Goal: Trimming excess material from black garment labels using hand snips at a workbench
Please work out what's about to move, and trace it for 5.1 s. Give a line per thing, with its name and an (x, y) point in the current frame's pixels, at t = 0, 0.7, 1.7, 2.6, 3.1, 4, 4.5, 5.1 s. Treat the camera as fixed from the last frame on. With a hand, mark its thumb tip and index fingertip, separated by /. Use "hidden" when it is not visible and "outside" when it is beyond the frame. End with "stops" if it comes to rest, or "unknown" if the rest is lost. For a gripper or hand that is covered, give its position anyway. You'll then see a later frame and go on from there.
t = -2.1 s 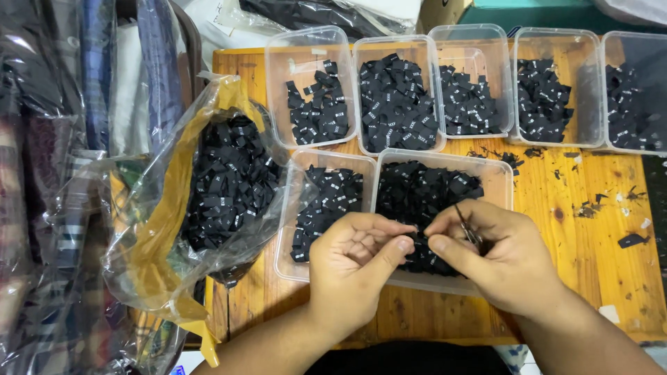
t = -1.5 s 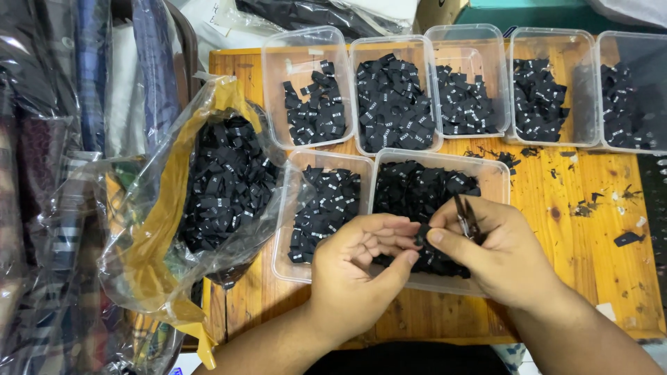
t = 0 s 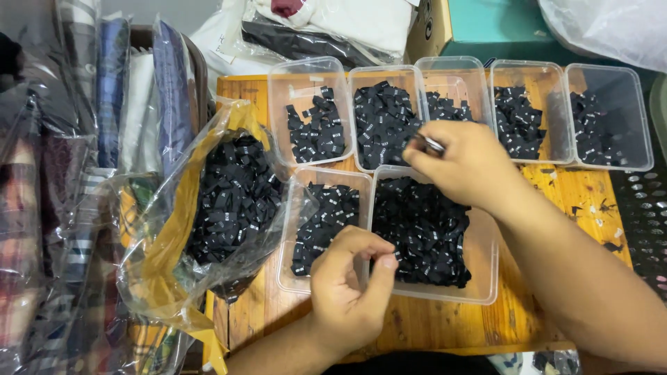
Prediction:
metal hand snips: (430, 144) (474, 129) hidden hidden hidden (471, 217) (476, 209) (476, 231)
left hand: (387, 254)/(388, 252) (432, 303)/(433, 305) (353, 236)/(361, 230) (398, 209)/(405, 195) (392, 201)/(402, 202) (425, 236)/(434, 224) (440, 243)/(437, 225) (419, 228)/(424, 220)
right hand: (407, 153)/(416, 159) (451, 132)/(437, 153) (425, 271)/(395, 248) (444, 237)/(425, 223) (437, 262)/(418, 253) (451, 232)/(442, 233) (449, 223)/(451, 244) (456, 252)/(424, 201)

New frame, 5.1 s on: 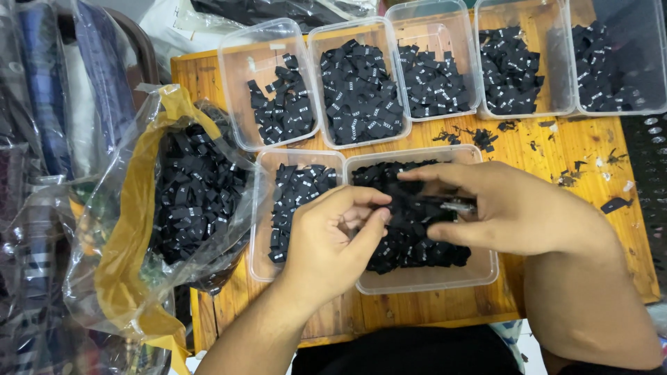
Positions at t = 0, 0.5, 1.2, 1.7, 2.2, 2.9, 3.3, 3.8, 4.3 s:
metal hand snips: (454, 206) (454, 185) (443, 188) (442, 186) (406, 190) (403, 213) (399, 207) stops
small black garment label: hidden hidden (393, 207) (399, 211) (363, 191) (366, 203) (364, 202) (364, 204) (359, 202)
left hand: (384, 212)/(389, 203) (392, 211)/(392, 211) (384, 216)/(385, 191) (386, 221)/(393, 206) (360, 202)/(361, 191) (361, 208)/(364, 199) (359, 210)/(362, 203) (360, 212)/(364, 205) (354, 209)/(355, 200)
right hand: (431, 232)/(398, 177) (442, 192)/(414, 173) (418, 210)/(403, 198) (411, 206)/(412, 209) (418, 200)/(389, 173) (396, 233)/(379, 216) (401, 230)/(386, 212) (402, 229)/(399, 225) (406, 230)/(403, 198)

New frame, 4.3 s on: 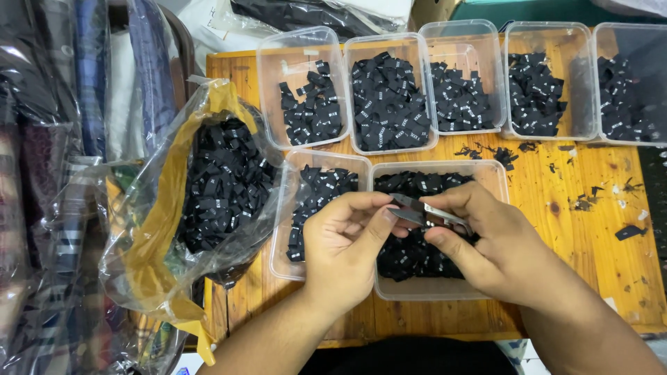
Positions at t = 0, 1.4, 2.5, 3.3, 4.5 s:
metal hand snips: (429, 215) (434, 224) (434, 226) (434, 224) (461, 205)
left hand: (390, 212)/(391, 203) (394, 222)/(391, 215) (393, 225)/(391, 217) (394, 222)/(396, 218) (399, 255)/(415, 187)
right hand: (434, 237)/(431, 205) (437, 237)/(437, 215) (434, 240)/(443, 223) (435, 236)/(446, 224) (485, 218)/(457, 202)

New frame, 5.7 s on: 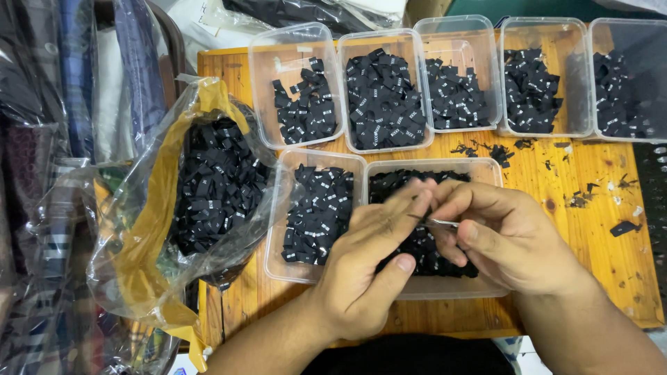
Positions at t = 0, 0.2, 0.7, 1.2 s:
metal hand snips: (441, 223) (440, 240) (436, 238) (454, 199)
left hand: (408, 256)/(424, 195) (399, 231)/(413, 210) (417, 243)/(415, 229) (385, 214)/(384, 204)
right hand: (464, 231)/(436, 219) (459, 244)/(436, 237) (449, 246)/(432, 237) (468, 209)/(450, 192)

